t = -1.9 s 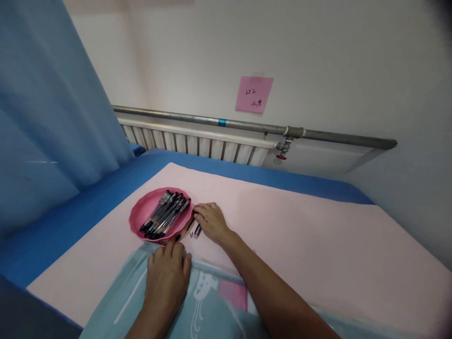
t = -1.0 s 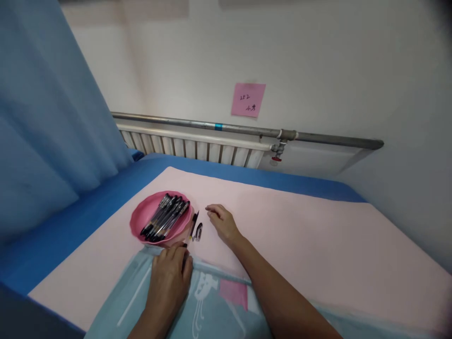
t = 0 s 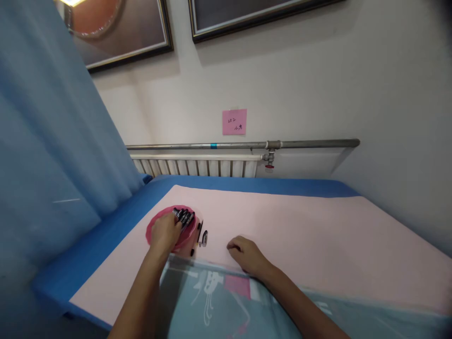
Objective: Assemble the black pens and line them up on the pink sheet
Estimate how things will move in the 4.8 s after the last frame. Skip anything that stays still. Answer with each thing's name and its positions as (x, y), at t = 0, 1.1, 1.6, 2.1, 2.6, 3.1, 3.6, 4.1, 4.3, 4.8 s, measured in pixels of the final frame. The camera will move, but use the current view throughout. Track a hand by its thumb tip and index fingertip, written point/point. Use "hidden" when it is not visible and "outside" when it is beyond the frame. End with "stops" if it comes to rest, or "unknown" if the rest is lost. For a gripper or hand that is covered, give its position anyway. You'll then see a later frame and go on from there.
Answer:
black pen with clear barrel: (175, 218) (245, 234) (258, 234) (254, 230) (251, 228) stops
clear and black pen cap: hidden (249, 221) (261, 221) (257, 217) (266, 220) stops
left hand: (176, 222)/(177, 225) (252, 227)/(248, 237) (261, 230)/(267, 232) (257, 226)/(260, 232) (254, 226)/(256, 235) (254, 225)/(254, 236) stops
right hand: (232, 248)/(226, 251) (252, 220)/(240, 221) (261, 220)/(255, 225) (255, 213)/(252, 220) (256, 216)/(260, 222) (252, 217)/(254, 220) (253, 218)/(255, 221) (253, 216)/(253, 220) (252, 216)/(258, 221) (252, 217)/(253, 219)

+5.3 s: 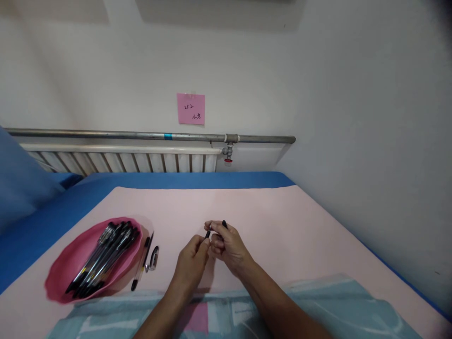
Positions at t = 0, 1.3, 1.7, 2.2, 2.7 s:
black pen with clear barrel: (207, 237) (208, 249) (190, 243) (178, 240) (169, 239)
clear and black pen cap: (225, 225) (246, 216) (257, 212) (252, 213) (249, 213)
thin black ink refill: hidden (222, 230) (233, 222) (228, 226) (227, 227)
left hand: (209, 238)/(208, 249) (211, 248)/(208, 259) (191, 244)/(189, 248) (179, 241)/(176, 243) (167, 240)/(165, 240)
right hand: (211, 223)/(207, 224) (232, 212)/(237, 212) (242, 209)/(247, 210) (236, 211)/(242, 211) (234, 212)/(239, 212)

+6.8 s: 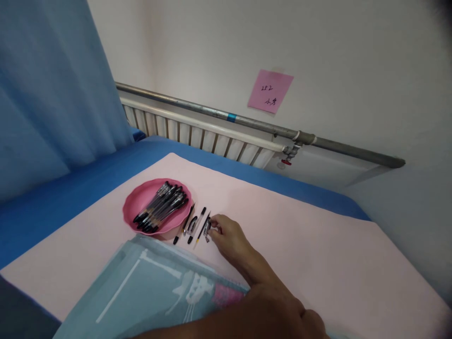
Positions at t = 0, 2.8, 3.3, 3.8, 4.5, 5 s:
black pen with clear barrel: hidden hidden hidden hidden (157, 204) (231, 220)
right hand: (213, 230)/(208, 226) (205, 238)/(207, 241) (206, 237)/(209, 242) unknown

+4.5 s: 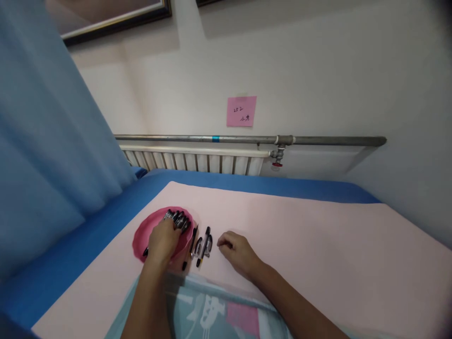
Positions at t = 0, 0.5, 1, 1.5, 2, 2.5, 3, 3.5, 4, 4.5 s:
black pen with clear barrel: (161, 234) (226, 234) (239, 238) (247, 241) (235, 231) stops
clear and black pen cap: hidden (229, 212) (241, 221) (254, 217) (250, 223) stops
left hand: (178, 228)/(177, 227) (230, 221)/(230, 228) (244, 229)/(246, 231) (248, 238)/(254, 242) (240, 229)/(241, 239) unknown
right hand: (224, 246)/(219, 248) (243, 215)/(230, 219) (239, 219)/(235, 224) (252, 211)/(249, 215) (237, 218)/(242, 225) (237, 219)/(237, 222) (238, 217)/(239, 221) stops

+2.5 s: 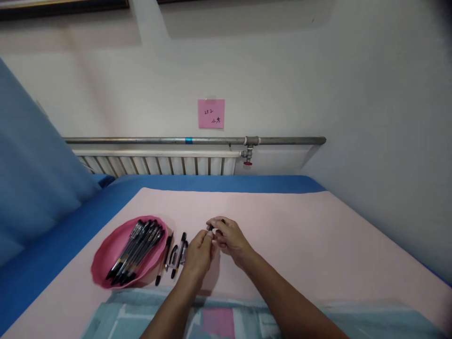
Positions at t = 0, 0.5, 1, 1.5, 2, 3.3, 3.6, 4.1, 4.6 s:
black pen with clear barrel: (209, 232) (208, 231) (208, 232) (208, 231) (208, 231) (206, 261) (199, 264) (186, 262) (186, 262)
clear and black pen cap: (223, 222) (223, 223) (224, 222) (225, 222) (224, 222) (247, 211) (223, 226) (212, 235) (206, 247)
thin black ink refill: hidden hidden hidden hidden hidden (229, 228) (210, 249) (189, 260) (189, 260)
right hand: (210, 220)/(210, 224) (210, 219)/(212, 222) (210, 220)/(215, 223) (210, 220)/(212, 222) (210, 219)/(213, 222) (237, 211)/(240, 210) (213, 229)/(214, 227) (205, 239)/(206, 240) (202, 252)/(202, 252)

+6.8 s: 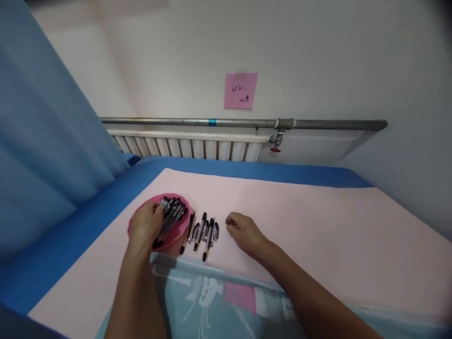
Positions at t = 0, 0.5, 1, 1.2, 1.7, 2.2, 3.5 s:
black pen with clear barrel: hidden (153, 221) (165, 215) (217, 228) (236, 226) (234, 221) (231, 216)
clear and black pen cap: hidden hidden (185, 196) (225, 202) (240, 213) (258, 208) (246, 208)
left hand: (161, 205)/(162, 209) (169, 226)/(170, 223) (184, 208)/(182, 211) (227, 210)/(224, 219) (247, 215)/(246, 221) (242, 218)/(243, 222) (236, 214)/(236, 222)
right hand: (230, 226)/(225, 226) (230, 225)/(225, 227) (229, 218)/(226, 221) (240, 198)/(230, 200) (243, 201)/(236, 207) (254, 194)/(253, 196) (234, 205)/(236, 208)

